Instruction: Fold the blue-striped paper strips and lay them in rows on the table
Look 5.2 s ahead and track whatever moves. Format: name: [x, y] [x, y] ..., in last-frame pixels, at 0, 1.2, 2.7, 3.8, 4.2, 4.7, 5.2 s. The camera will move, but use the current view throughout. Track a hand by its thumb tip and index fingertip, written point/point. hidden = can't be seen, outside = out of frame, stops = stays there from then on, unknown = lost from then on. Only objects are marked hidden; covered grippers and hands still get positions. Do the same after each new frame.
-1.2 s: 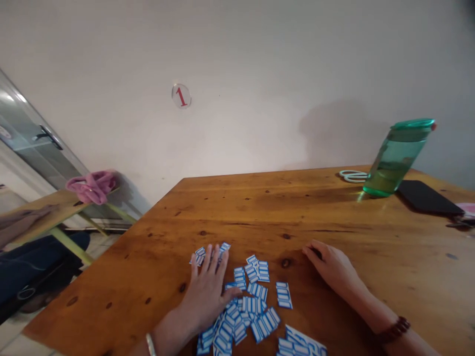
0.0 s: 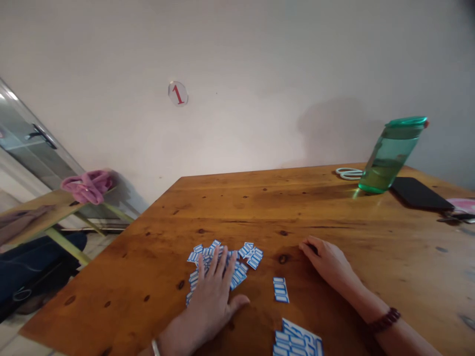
pile of blue-striped paper strips: [221, 275] [223, 280] [218, 287] [220, 287] [231, 290] [230, 280] [229, 285]
left hand: [249, 302]/[239, 257] [280, 344]/[281, 285] [236, 322]/[232, 269] [226, 277]/[222, 250] [239, 303]/[234, 262] [284, 340]/[281, 282] [242, 318]/[242, 271]

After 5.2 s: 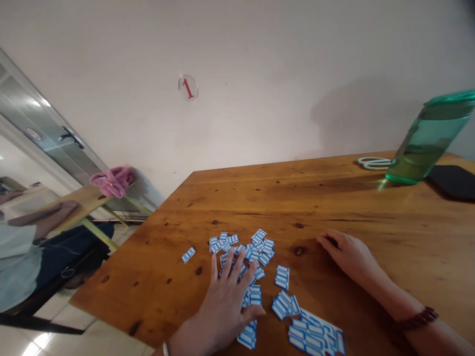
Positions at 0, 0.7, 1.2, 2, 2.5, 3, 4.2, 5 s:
pile of blue-striped paper strips: [243, 273] [227, 267] [228, 266] [228, 263] [238, 265] [231, 266] [231, 262] [235, 267]
left hand: [257, 304]/[256, 261] [223, 269]/[216, 244] [223, 270]/[217, 245] [264, 333]/[271, 295] [252, 266]/[244, 238] [229, 249]/[222, 228] [249, 279]/[242, 245] [256, 265]/[249, 238]
right hand: [318, 236]/[320, 246] [292, 315]/[271, 292] [285, 337]/[253, 298] [284, 288]/[268, 258] [291, 255]/[286, 240] [292, 258]/[285, 241] stops

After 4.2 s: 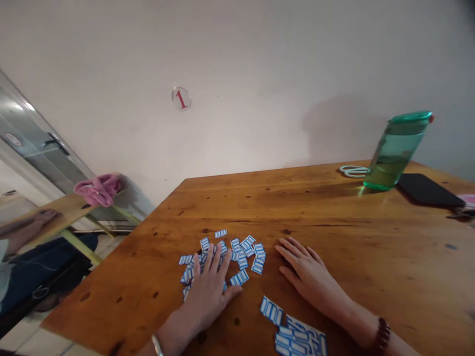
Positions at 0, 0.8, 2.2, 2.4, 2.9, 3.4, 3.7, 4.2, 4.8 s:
pile of blue-striped paper strips: [221, 271] [225, 276] [227, 277] [225, 277] [236, 289] [230, 276] [230, 271] [233, 275] [234, 279]
left hand: [239, 288]/[232, 253] [246, 273]/[240, 245] [264, 316]/[266, 270] [264, 335]/[268, 283] [240, 288]/[238, 252] [253, 317]/[252, 265] outside/[257, 293] [252, 304]/[252, 262] [226, 261]/[219, 236]

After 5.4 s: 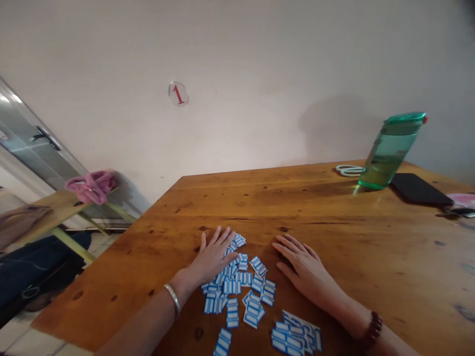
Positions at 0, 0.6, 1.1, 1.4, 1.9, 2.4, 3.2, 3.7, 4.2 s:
pile of blue-striped paper strips: [235, 280] [236, 281] [231, 270] [232, 272] [228, 271] [230, 276] [232, 280] stops
left hand: [239, 252]/[234, 231] [250, 273]/[244, 240] [254, 332]/[252, 269] [248, 296]/[243, 254] [272, 328]/[274, 278] [235, 275]/[230, 246] [254, 248]/[255, 240] [253, 254]/[252, 252] [259, 248]/[254, 257]

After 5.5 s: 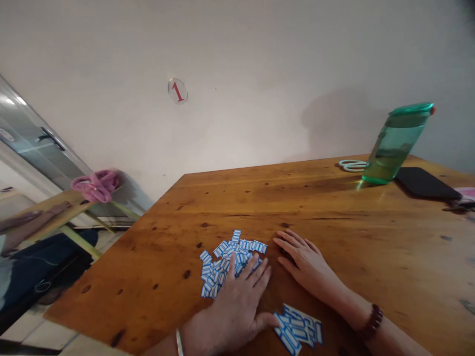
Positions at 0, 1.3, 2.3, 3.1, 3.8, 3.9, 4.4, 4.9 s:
pile of blue-striped paper strips: [230, 267] [239, 272] [240, 275] [242, 275] [241, 273] stops
left hand: [278, 321]/[275, 270] [257, 278]/[252, 244] [247, 253]/[245, 265] [241, 258]/[242, 258] [237, 270]/[232, 242] [238, 286]/[232, 251] [243, 306]/[233, 265] [264, 287]/[260, 250]
right hand: [281, 256]/[273, 240] [283, 253]/[272, 241] [282, 253]/[272, 241] [281, 253]/[272, 241] [287, 250]/[275, 241] [285, 255]/[274, 249] [267, 267]/[255, 250] [278, 250]/[270, 239]

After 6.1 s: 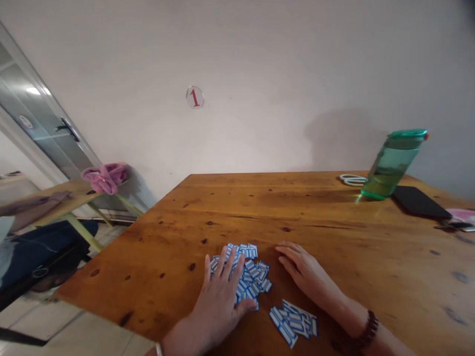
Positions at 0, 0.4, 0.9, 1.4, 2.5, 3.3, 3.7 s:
pile of blue-striped paper strips: [240, 275] [242, 274] [247, 287] [247, 287] [247, 284] [246, 281] [247, 278]
left hand: [253, 298]/[246, 257] [269, 302]/[256, 257] [238, 210]/[244, 214] [223, 215]/[227, 214] [235, 229]/[236, 235] [226, 243]/[231, 242] [231, 256]/[235, 251]
right hand: [281, 256]/[273, 250] [283, 257]/[275, 254] [287, 256]/[287, 263] [283, 258]/[272, 261] [258, 256]/[251, 243] [258, 260]/[250, 250] [259, 259]/[254, 259]

